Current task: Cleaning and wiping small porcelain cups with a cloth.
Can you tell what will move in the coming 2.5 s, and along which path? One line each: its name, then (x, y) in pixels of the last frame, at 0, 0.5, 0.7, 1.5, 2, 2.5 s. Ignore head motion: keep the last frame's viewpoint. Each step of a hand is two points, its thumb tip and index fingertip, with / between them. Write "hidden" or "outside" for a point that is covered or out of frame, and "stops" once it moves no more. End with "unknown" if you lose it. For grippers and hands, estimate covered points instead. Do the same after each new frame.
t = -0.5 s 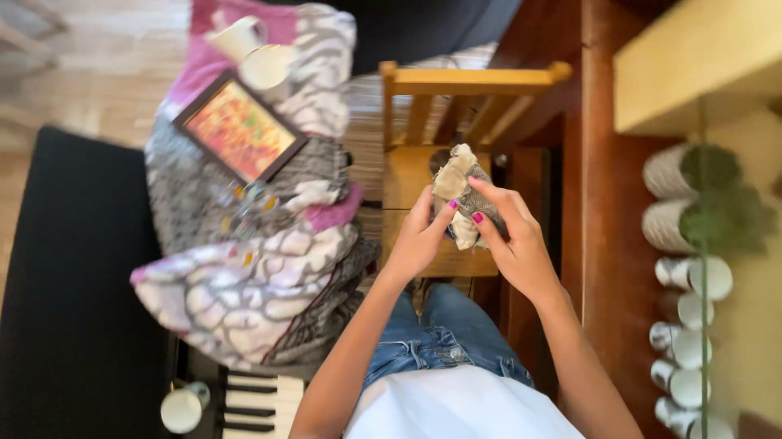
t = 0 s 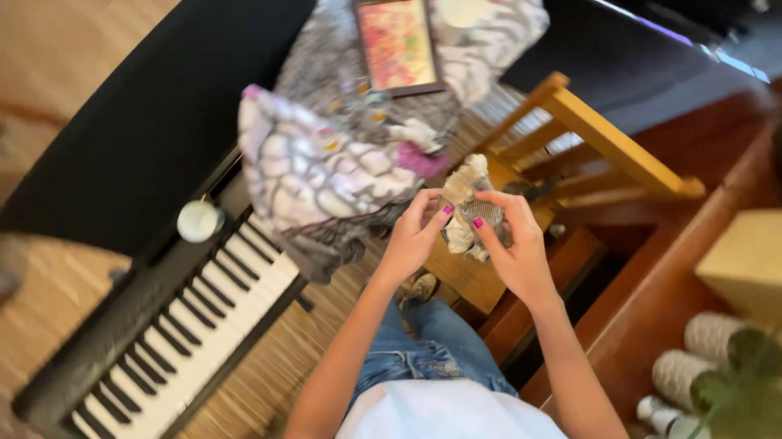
crumpled grey-beige cloth: (469, 207) (354, 222) (308, 227) (244, 253) (250, 243) (297, 218)
white porcelain cup with gold handle: (199, 221) (199, 221) (199, 221) (216, 233) (227, 233) (282, 224)
left hand: (447, 210)/(447, 195) (336, 221)/(337, 212) (291, 228)/(291, 221) (220, 263)/(189, 223) (242, 254)/(207, 220) (289, 254)/(268, 201)
right hand: (476, 225)/(480, 195) (363, 228)/(359, 213) (319, 226)/(317, 207) (253, 246)/(243, 216) (261, 235)/(241, 211) (314, 222)/(300, 197)

